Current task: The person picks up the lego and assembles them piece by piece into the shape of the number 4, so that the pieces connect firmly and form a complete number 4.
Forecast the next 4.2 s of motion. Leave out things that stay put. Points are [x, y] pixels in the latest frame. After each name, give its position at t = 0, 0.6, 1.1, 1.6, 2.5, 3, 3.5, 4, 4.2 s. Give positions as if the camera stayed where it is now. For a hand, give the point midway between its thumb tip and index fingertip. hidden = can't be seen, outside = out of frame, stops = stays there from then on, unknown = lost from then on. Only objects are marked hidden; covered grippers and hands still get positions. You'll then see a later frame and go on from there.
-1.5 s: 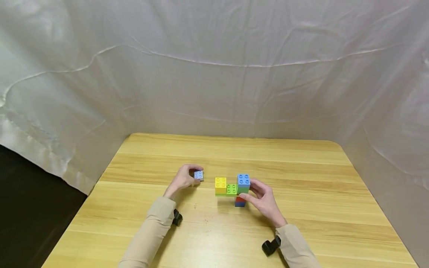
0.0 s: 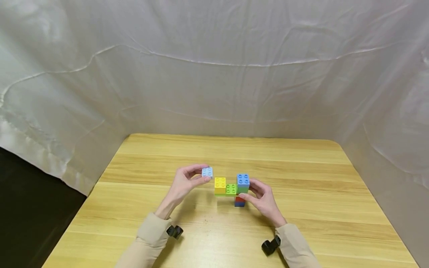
pale blue lego brick: [207, 173] [216, 177] [219, 178] stops
left hand: [210, 174] [219, 177] [222, 179] stops

